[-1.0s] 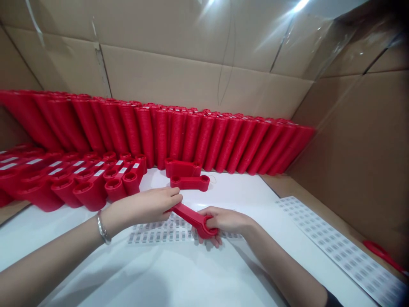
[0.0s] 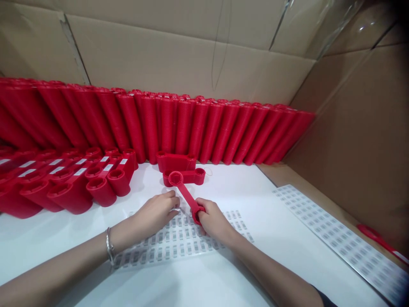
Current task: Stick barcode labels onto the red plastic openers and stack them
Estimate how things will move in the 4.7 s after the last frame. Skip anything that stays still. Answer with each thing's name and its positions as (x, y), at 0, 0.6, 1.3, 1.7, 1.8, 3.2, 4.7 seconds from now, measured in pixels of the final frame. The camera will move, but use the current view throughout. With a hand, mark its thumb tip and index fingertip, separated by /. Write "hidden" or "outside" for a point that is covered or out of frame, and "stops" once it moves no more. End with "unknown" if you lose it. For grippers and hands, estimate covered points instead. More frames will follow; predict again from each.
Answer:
bunch of red plastic openers: (187, 196) (186, 198) (184, 202) (185, 198) (187, 197) (184, 215) (181, 220)
left hand: (176, 209)/(177, 212) (187, 195)/(182, 204) (180, 193)/(170, 183) (165, 182)/(171, 177) (162, 186)/(171, 181) (184, 202)/(177, 210) (186, 204)/(173, 190)
right hand: (198, 217)/(193, 214) (201, 219)/(193, 218) (198, 223)/(193, 222) (201, 218)/(195, 215) (202, 215)/(195, 211) (202, 221)/(195, 220) (200, 227)/(193, 224)

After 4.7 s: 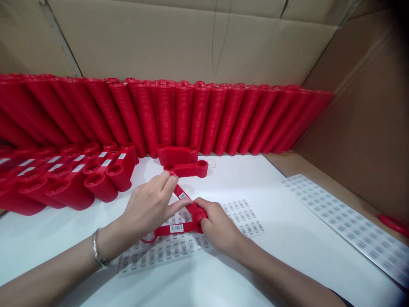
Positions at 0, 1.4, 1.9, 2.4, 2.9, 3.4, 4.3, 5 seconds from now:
bunch of red plastic openers: (183, 215) (181, 213) (179, 220) (179, 220) (177, 221) (178, 216) (179, 219) (175, 228)
left hand: (188, 199)/(173, 184) (172, 204)/(167, 211) (185, 201)/(178, 210) (182, 201)/(175, 207) (181, 192)/(168, 180) (162, 180)/(165, 175) (167, 204)/(164, 211) (179, 204)/(173, 211)
right hand: (204, 221)/(195, 219) (205, 220)/(195, 217) (204, 224)/(192, 219) (203, 224)/(191, 221) (202, 225)/(190, 223) (203, 219)/(193, 218) (203, 224)/(191, 220) (200, 229)/(187, 226)

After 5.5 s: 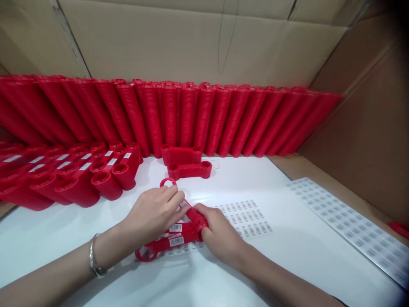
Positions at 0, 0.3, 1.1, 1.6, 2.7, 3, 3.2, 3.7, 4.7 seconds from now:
bunch of red plastic openers: (179, 228) (178, 226) (182, 217) (181, 222) (178, 228) (177, 232) (176, 229) (180, 220) (177, 227)
left hand: (186, 204)/(177, 203) (183, 195)/(169, 184) (167, 197)/(161, 204) (167, 202)/(165, 210) (184, 203)/(178, 211) (186, 206)/(172, 203) (177, 192)/(167, 180) (159, 192)/(164, 190) (181, 204)/(176, 212)
right hand: (204, 229)/(193, 227) (205, 230)/(190, 225) (207, 220)/(194, 217) (205, 224)/(194, 221) (204, 229)/(190, 226) (203, 232)/(190, 229) (202, 231)/(186, 227) (205, 224)/(194, 220) (204, 228)/(192, 226)

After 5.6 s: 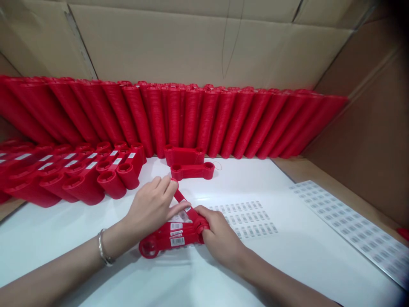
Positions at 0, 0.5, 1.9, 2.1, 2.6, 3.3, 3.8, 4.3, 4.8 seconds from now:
left hand: (187, 203)/(174, 190) (165, 185)/(170, 178) (185, 202)/(180, 212) (186, 202)/(181, 212) (185, 205)/(176, 206) (162, 187)/(168, 182) (157, 199)/(159, 203) (160, 200)/(159, 202) (161, 200)/(156, 204)

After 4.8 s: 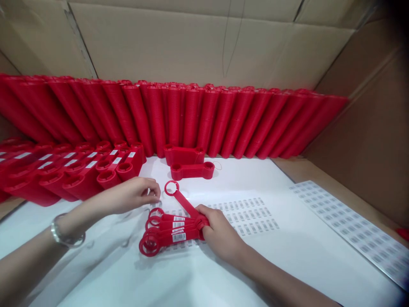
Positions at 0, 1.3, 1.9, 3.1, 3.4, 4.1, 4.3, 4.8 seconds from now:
bunch of red plastic openers: (179, 225) (176, 231) (176, 232) (176, 227) (177, 226) (178, 224) (179, 223) (174, 236)
sheet of barcode labels: (208, 226) (208, 226) (208, 226) (212, 224) (216, 224) stops
left hand: (161, 200)/(157, 203) (184, 198)/(177, 207) (186, 206)/(174, 190) (156, 199)/(154, 200) (158, 196)/(157, 200) (162, 195)/(160, 200) (162, 195)/(157, 199) (181, 205)/(174, 214)

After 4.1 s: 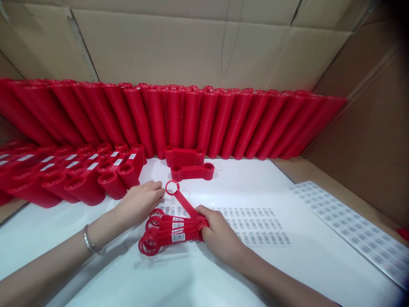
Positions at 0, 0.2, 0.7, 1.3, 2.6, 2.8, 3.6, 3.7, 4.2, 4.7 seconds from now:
bunch of red plastic openers: (178, 225) (178, 224) (174, 237) (174, 240) (200, 227) (201, 231) (255, 178) (256, 178) (262, 186) (262, 186)
bunch of red plastic openers: (192, 170) (192, 170) (192, 170) (192, 170) (192, 170) (192, 170) (195, 171) (196, 169) (196, 167) (207, 189)
left hand: (162, 196)/(160, 201) (161, 197)/(157, 200) (181, 206)/(174, 215) (180, 207)/(175, 214) (187, 236)/(186, 228) (188, 234)/(184, 231) (195, 171)/(192, 167) (193, 176)/(191, 172) (192, 172)/(187, 172) (201, 193)/(202, 187)
right hand: (205, 231)/(192, 226) (205, 231)/(192, 226) (202, 235)/(190, 233) (203, 239)/(189, 235) (227, 227)/(209, 216) (224, 227)/(206, 216) (248, 180)/(248, 179) (248, 179)/(251, 178) (243, 169)/(237, 159) (239, 203)/(230, 182)

